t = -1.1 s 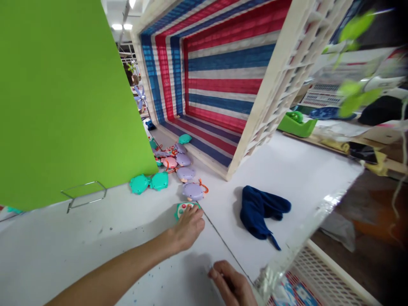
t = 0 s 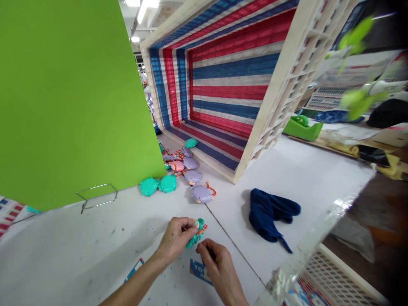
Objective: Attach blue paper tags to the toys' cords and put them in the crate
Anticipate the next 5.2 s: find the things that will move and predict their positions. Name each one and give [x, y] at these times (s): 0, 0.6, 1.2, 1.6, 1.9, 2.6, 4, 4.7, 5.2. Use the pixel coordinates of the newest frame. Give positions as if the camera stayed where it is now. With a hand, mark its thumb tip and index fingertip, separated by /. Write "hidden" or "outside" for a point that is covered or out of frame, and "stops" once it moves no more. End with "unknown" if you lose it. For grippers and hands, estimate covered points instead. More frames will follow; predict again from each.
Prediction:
teal toy with colorful buttons: [196, 231] [192, 228] [188, 235] [182, 238] [181, 245] [167, 250] [160, 250] [160, 253] hidden
blue paper tag: [200, 270] [199, 262] [213, 270] [217, 263] [211, 269] [195, 283] hidden hidden hidden
left hand: [198, 230]/[198, 237] [199, 236]/[201, 243] [197, 241]/[196, 250] [195, 239]/[197, 249] [200, 257]/[204, 259] [196, 260]/[200, 265] [189, 258]/[195, 264] [187, 266]/[192, 276] [61, 272]/[76, 261]
right hand: [199, 243]/[199, 258] [198, 241]/[196, 250] [219, 264]/[223, 281] [234, 263]/[237, 277] [219, 252]/[223, 255] [205, 243]/[207, 243] [194, 254]/[196, 258] [186, 268]/[188, 258] unknown

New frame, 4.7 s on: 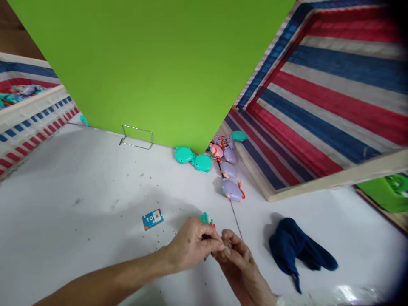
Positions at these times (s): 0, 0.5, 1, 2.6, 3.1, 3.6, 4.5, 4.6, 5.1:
blue paper tag: [152, 219] [152, 219] [152, 219] [152, 219] [152, 219] [154, 222] [156, 250] [160, 247] [162, 236]
left hand: [223, 244]/[225, 255] [117, 184]/[126, 181] [133, 271]/[142, 249] [172, 255]/[171, 273] [160, 246]/[164, 247] [150, 228]/[154, 225] [162, 239]/[155, 255] [163, 241]/[155, 253] [158, 234]/[153, 241]

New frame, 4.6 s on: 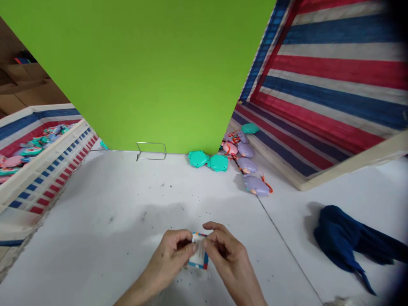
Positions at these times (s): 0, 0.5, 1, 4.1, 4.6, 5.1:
blue paper tag: [198, 252] [198, 240] [197, 238] hidden hidden [287, 253]
purple toy with orange cord: [256, 185] [256, 185] [256, 185] [256, 185] [248, 217] [239, 227]
left hand: [200, 245]/[195, 258] [194, 238]/[190, 246] [193, 242]/[190, 248] [279, 209]/[281, 200] [254, 211]/[250, 199] [244, 207]/[242, 212]
right hand: [204, 240]/[207, 257] [214, 248]/[210, 251] [213, 247]/[210, 250] unknown

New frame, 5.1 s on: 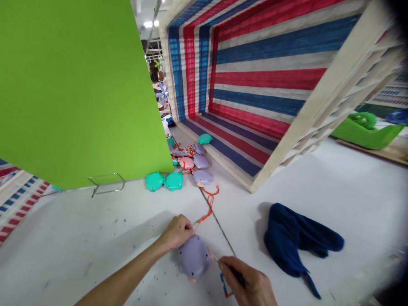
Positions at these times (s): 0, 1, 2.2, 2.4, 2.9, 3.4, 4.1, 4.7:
blue paper tag: [226, 284] hidden [146, 268] [152, 261] hidden hidden hidden hidden
purple toy with orange cord: [194, 257] [179, 293] [129, 302] [122, 302] outside outside hidden hidden
left hand: [192, 233]/[193, 238] [187, 249]/[188, 263] [140, 261]/[142, 274] [136, 264]/[143, 275] [143, 278]/[145, 293] [143, 277]/[146, 291] [129, 286]/[136, 287] unknown
right hand: [221, 264]/[218, 270] [191, 256]/[187, 259] [172, 294]/[171, 295] [162, 275]/[165, 272] [157, 271]/[155, 271] [148, 277]/[148, 277] unknown

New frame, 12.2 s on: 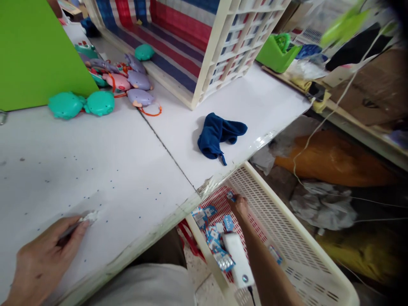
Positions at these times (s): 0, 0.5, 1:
small bunch of blue paper tags: [231, 196] [223, 208] [225, 219]
right hand: [231, 197]/[234, 195] [226, 208]/[227, 208] [223, 215]/[226, 212]

